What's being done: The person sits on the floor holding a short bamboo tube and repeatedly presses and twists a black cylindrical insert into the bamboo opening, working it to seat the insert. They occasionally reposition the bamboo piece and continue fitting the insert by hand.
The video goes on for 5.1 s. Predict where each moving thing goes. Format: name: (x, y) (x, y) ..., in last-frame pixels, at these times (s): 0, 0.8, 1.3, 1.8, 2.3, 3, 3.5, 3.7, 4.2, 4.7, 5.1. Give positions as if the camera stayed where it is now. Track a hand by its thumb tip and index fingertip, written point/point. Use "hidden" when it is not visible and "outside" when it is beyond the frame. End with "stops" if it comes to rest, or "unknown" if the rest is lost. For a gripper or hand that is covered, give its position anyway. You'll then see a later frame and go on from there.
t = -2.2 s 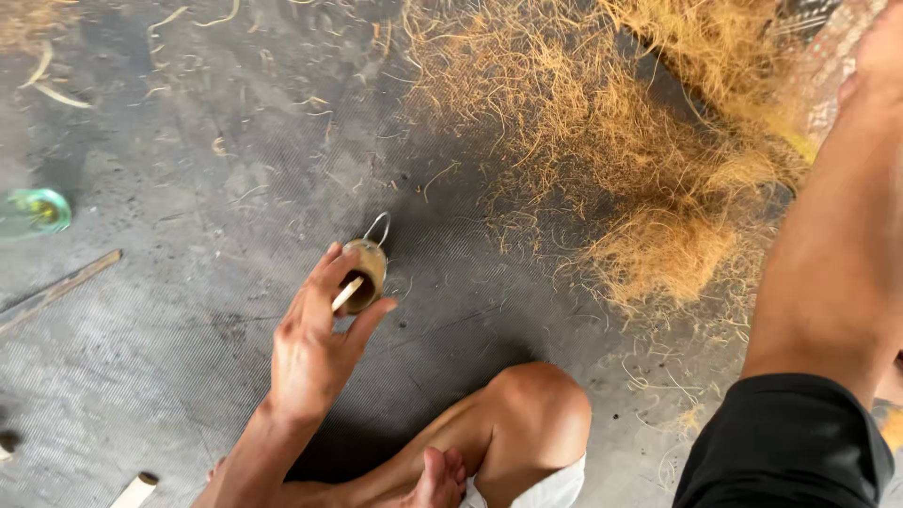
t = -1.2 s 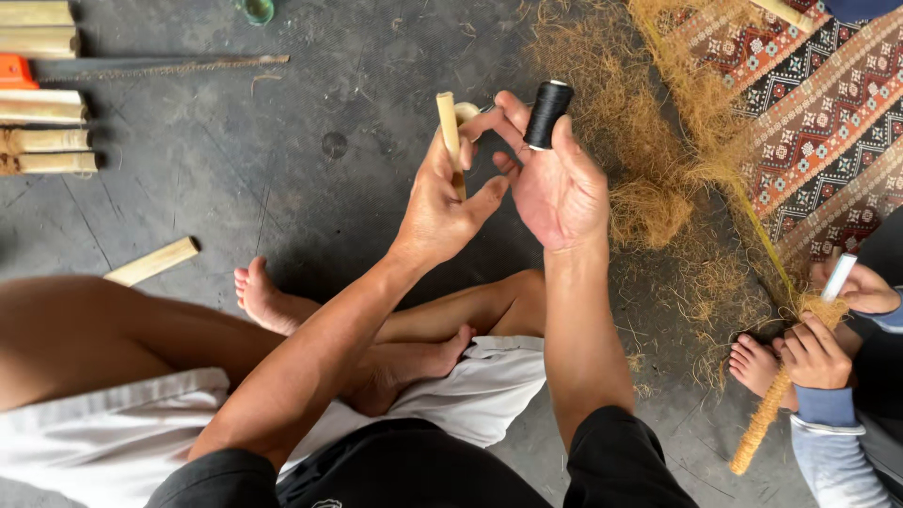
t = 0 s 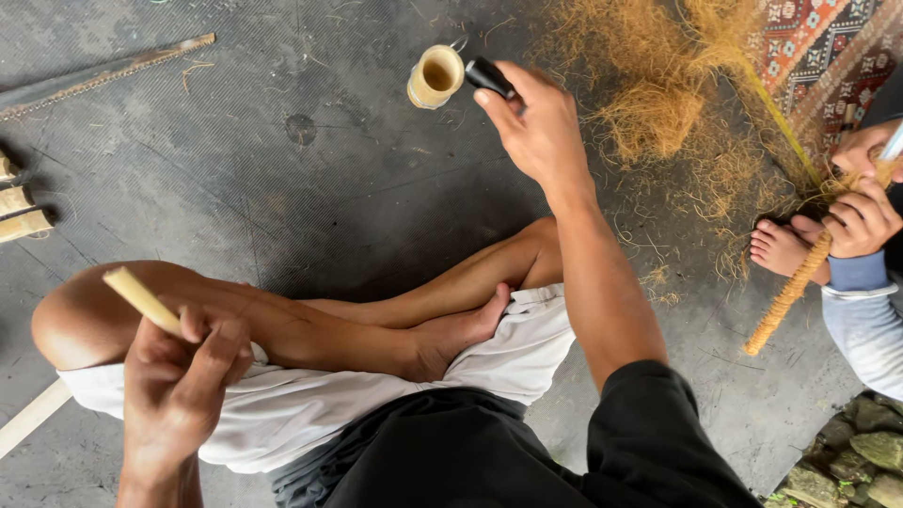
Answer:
short bamboo stick: (158, 310) (263, 302) (295, 295) (241, 186) (247, 188) (377, 234) (341, 218) (308, 202) (351, 220) (389, 233) (428, 233)
black thread spool: (490, 79) (437, 74) (424, 79) stops
left hand: (232, 327)/(202, 342) (316, 327)/(291, 332) (344, 320)/(322, 321) (274, 192)/(277, 214) (284, 190)/(275, 203) (399, 258)/(391, 242) (383, 237)/(361, 252) (350, 219)/(332, 233) (374, 238)/(364, 226) (387, 259)/(406, 243) (413, 274)/(432, 237)
right hand: (484, 97)/(492, 73) (434, 82)/(440, 52) (442, 94)/(466, 94) (407, 319)/(397, 317) (624, 262)/(596, 293) (471, 273)/(464, 279) (525, 228)/(511, 261) (580, 204)/(554, 237) (588, 218)/(553, 233) (483, 258)/(470, 240) (451, 268)/(469, 260)

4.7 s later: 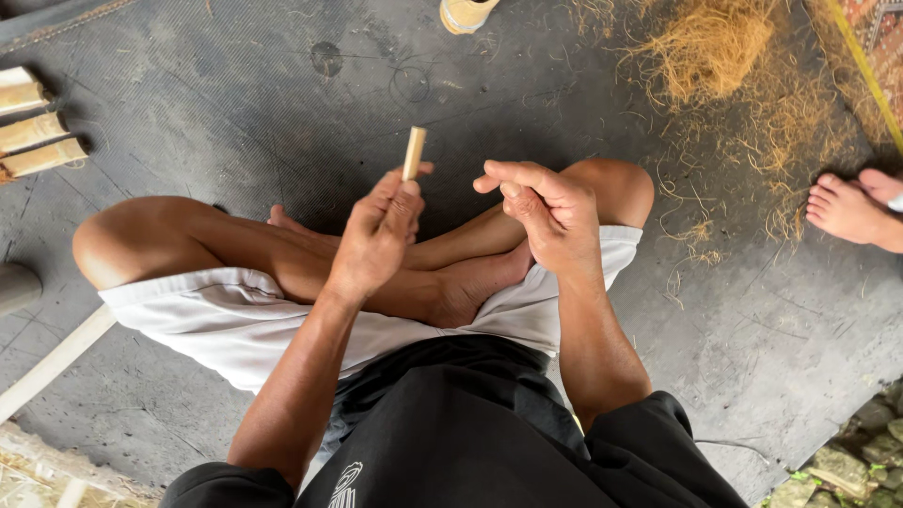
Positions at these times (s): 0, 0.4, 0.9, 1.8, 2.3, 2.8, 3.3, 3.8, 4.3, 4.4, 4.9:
short bamboo stick: (412, 161) (452, 159) (443, 170) (456, 183) (429, 192) (411, 196) (396, 177) (414, 232) (385, 212) (373, 169) (431, 213)
left hand: (409, 187)/(429, 174) (435, 200)/(456, 166) (403, 173)/(459, 155) (425, 197)/(447, 199) (412, 201)/(408, 201) (397, 201)/(394, 203) (377, 195)/(375, 198) (379, 225)/(375, 228) (359, 208)/(353, 210) (350, 191)/(344, 193) (380, 191)/(376, 189)
right hand: (508, 187)/(495, 166) (474, 193)/(493, 185) (458, 192)/(479, 185) (463, 212)/(470, 196) (443, 214)/(448, 209) (441, 210)/(448, 206) (407, 234)/(411, 226) (402, 226)/(401, 224) (400, 202)/(400, 203) (386, 229)/(384, 221) (405, 180)/(402, 175)

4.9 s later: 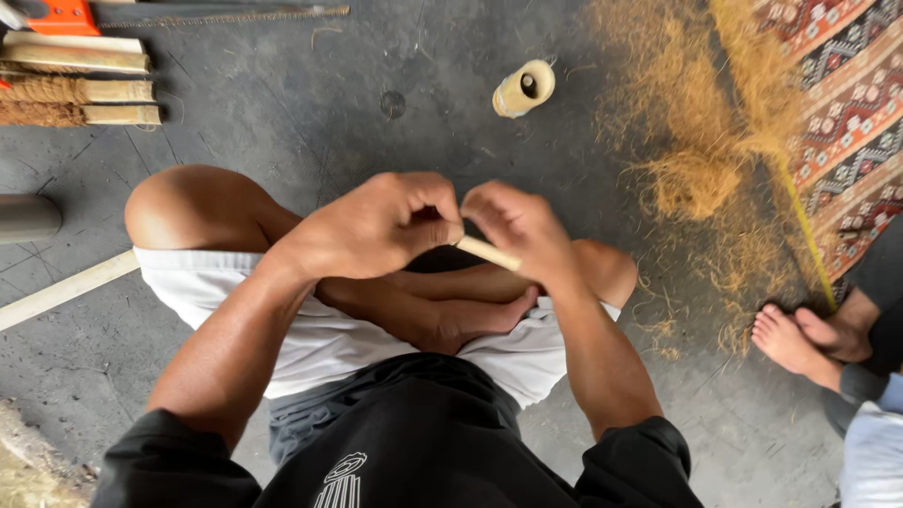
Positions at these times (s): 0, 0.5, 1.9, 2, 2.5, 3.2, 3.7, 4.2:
short bamboo stick: (478, 248) (480, 165) (427, 149) (418, 155) (417, 98) (426, 72) (443, 138) (458, 123)
left hand: (442, 221)/(441, 219) (465, 153)/(461, 150) (400, 134)/(405, 133) (398, 140)/(397, 138) (390, 109)/(391, 108) (391, 90)/(392, 89) (421, 121)/(421, 119) (427, 131)/(425, 135)
right hand: (462, 218)/(458, 214) (498, 171)/(491, 174) (416, 124)/(406, 118) (422, 117)/(422, 123) (414, 139)/(407, 142) (426, 134)/(426, 140) (449, 112)/(447, 112) (439, 183)/(444, 181)

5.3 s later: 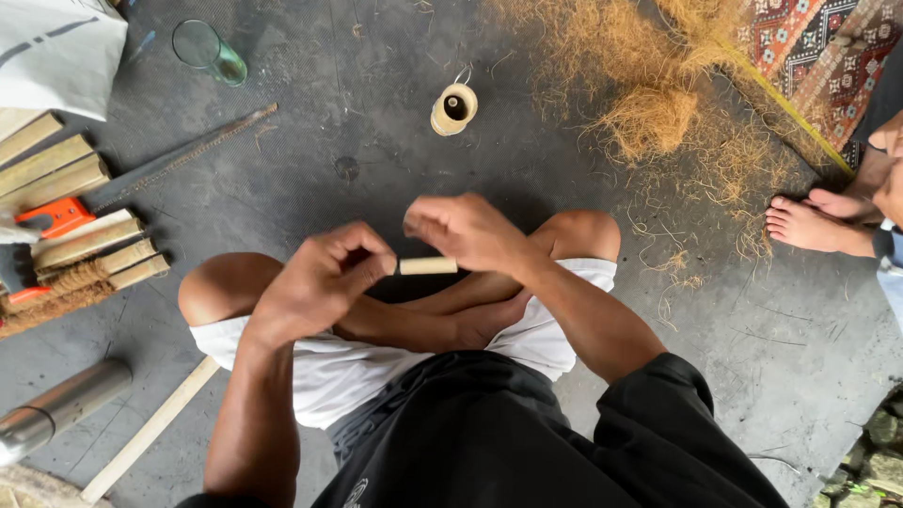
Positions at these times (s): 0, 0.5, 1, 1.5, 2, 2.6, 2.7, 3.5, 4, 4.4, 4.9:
short bamboo stick: (416, 267) (383, 204) (401, 266) (384, 212) (401, 252) (377, 221) (391, 244) (403, 245) (390, 208) (403, 222) (407, 257)
left hand: (386, 246)/(384, 250) (363, 226)/(362, 227) (374, 247)/(372, 246) (358, 230)/(357, 235) (366, 244)/(365, 243) (347, 246)/(342, 241) (353, 254)/(348, 248) (369, 243)/(354, 219) (363, 232)/(344, 202) (367, 235)/(347, 206) (372, 248)/(358, 222)
right hand: (408, 252)/(400, 248) (393, 261)/(394, 257) (391, 242)/(393, 244) (386, 265)/(384, 261) (395, 237)/(388, 234) (387, 266)/(384, 264) (389, 249)/(387, 250) (397, 220)/(400, 223) (399, 265)/(396, 262) (399, 271)/(400, 274) (402, 231)/(405, 237)

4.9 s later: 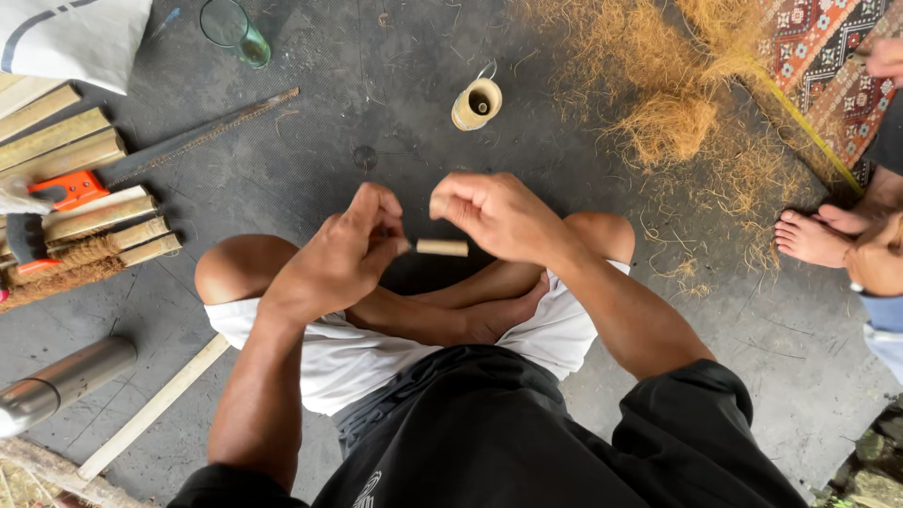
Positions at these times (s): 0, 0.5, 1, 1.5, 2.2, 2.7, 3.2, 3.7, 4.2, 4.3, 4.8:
short bamboo stick: (433, 247) (420, 197) (419, 238) (410, 194) (429, 263) (427, 259) (426, 257) (418, 235) (425, 278) (418, 262) (408, 218)
left hand: (399, 236)/(387, 209) (387, 216)/(368, 190) (384, 228)/(367, 200) (378, 218)/(358, 196) (393, 254)/(380, 229) (383, 251)/(371, 232) (391, 253)/(380, 228) (383, 249)/(371, 230) (392, 258)/(385, 231) (388, 252)/(381, 228) (382, 238)/(373, 216)
right hand: (429, 221)/(431, 227) (416, 244)/(415, 243) (416, 214)/(415, 217) (411, 260)/(410, 262) (418, 273)/(419, 276) (418, 253)/(417, 257) (415, 271)/(414, 275) (411, 263)/(410, 262) (417, 261)/(416, 260) (420, 248)/(418, 253) (410, 269)/(411, 272)

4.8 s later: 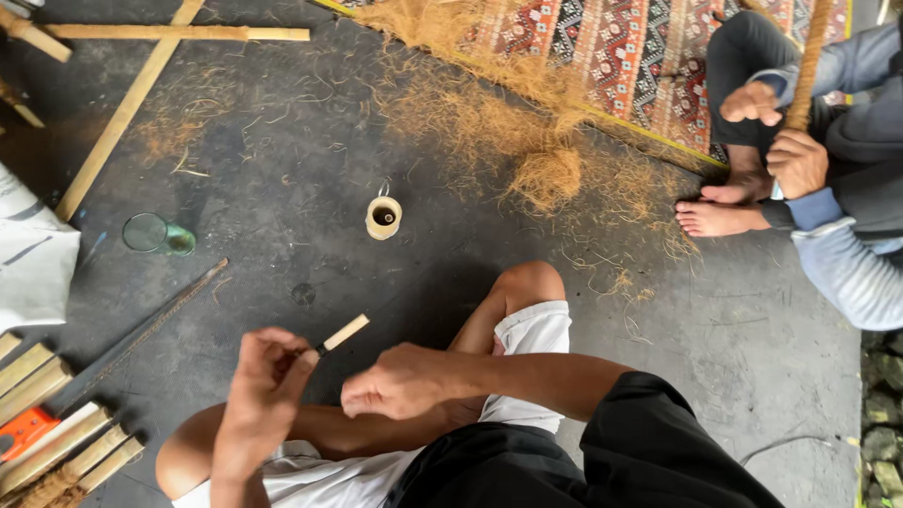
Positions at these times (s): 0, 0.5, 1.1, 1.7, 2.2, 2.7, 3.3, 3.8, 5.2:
short bamboo stick: (337, 339) (362, 379) (337, 339) (346, 365) (333, 341) (360, 387) (345, 355) (339, 362) (323, 317)
left hand: (318, 366)/(304, 349) (328, 381)/(315, 362) (316, 365)/(300, 347) (316, 375)/(302, 354) (313, 364)/(290, 342) (321, 382)/(305, 357) (323, 374)/(305, 352) (320, 367)/(302, 347) (304, 343)/(281, 328)
right hand: (351, 384)/(356, 386) (346, 366)/(346, 365) (347, 376)/(349, 381) (340, 362)/(341, 368) (348, 380)/(350, 386) (346, 370)/(344, 375) (349, 381)/(347, 381) (345, 360)/(346, 364) (329, 354)/(332, 356)

